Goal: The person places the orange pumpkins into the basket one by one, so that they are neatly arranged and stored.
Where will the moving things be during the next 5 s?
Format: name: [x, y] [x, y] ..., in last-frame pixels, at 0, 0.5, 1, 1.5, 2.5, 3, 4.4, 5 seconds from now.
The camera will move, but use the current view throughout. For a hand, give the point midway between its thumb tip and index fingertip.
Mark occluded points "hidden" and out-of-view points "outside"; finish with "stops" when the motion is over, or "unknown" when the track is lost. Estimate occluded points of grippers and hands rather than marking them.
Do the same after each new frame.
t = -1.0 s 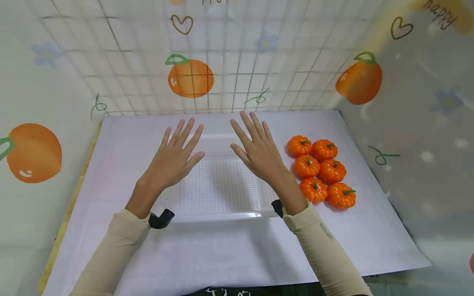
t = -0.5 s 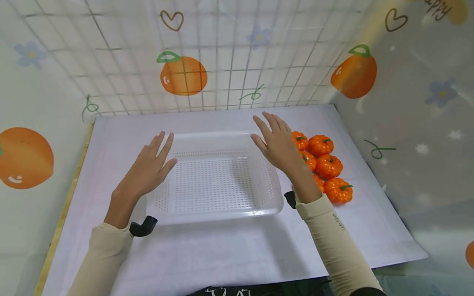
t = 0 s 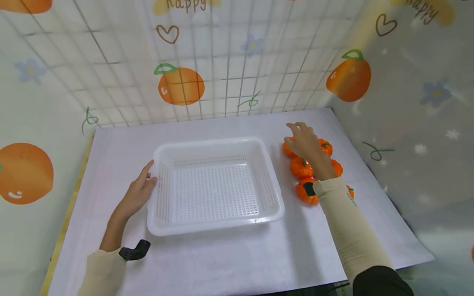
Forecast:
small orange pumpkin: [292, 147] [294, 144] [291, 146] [278, 131] [230, 127] [199, 142] [179, 173] [179, 174]
right hand: [299, 132] [303, 142] [302, 141] [289, 128] [243, 128] [214, 144] [193, 174] [193, 170]

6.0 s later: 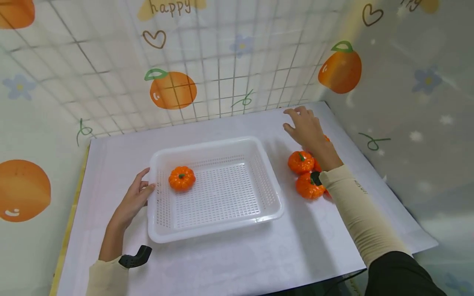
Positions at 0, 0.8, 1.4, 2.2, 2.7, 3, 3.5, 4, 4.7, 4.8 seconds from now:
small orange pumpkin: [324, 141] [314, 143] [313, 142] [296, 130] [267, 121] [245, 122] [222, 136] [204, 157] [203, 171] [203, 171]
right hand: [297, 120] [321, 139] [322, 141] [307, 130] [278, 122] [257, 125] [235, 140] [218, 161] [217, 173] [217, 174]

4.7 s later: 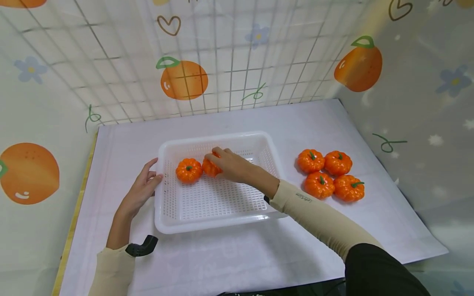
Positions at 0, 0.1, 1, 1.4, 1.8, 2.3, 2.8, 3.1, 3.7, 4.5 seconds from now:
small orange pumpkin: [311, 161] [311, 161] [311, 161] [311, 161] [311, 161] [311, 161] [309, 160] [309, 160] [302, 149] [291, 139]
right hand: [227, 168] [227, 169] [226, 163] [249, 143] [287, 134] [316, 148] [319, 159] [318, 158] [312, 149] [301, 138]

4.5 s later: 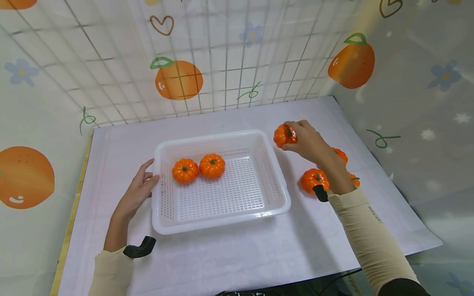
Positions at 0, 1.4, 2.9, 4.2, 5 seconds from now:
small orange pumpkin: [286, 136] [237, 142] [235, 162] stops
small orange pumpkin: [338, 158] [338, 158] [338, 158] [338, 158] [327, 158]
right hand: [296, 135] [250, 145] [247, 161] [312, 137] [335, 156]

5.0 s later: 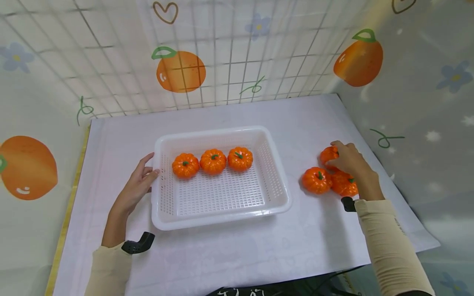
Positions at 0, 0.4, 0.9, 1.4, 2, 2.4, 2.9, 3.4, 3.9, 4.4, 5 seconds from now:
small orange pumpkin: [333, 158] [332, 157] [328, 156] [313, 142] [286, 132] [267, 132] [244, 138] [216, 149] [200, 170] [190, 186] [187, 194]
right hand: [338, 155] [339, 156] [336, 154] [320, 142] [295, 135] [277, 137] [255, 144] [230, 156] [213, 175] [204, 189] [201, 194]

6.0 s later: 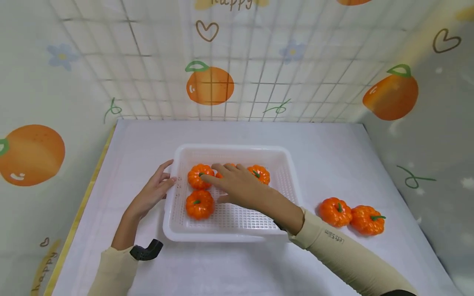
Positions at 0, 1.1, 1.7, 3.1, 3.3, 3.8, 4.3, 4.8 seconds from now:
small orange pumpkin: [335, 212] [335, 212] [335, 212] [336, 208] [336, 204] [334, 189] [315, 169] [272, 174]
right hand: [226, 190] [306, 175] [330, 181] [343, 205] [343, 202] [340, 188] [319, 171] [277, 177]

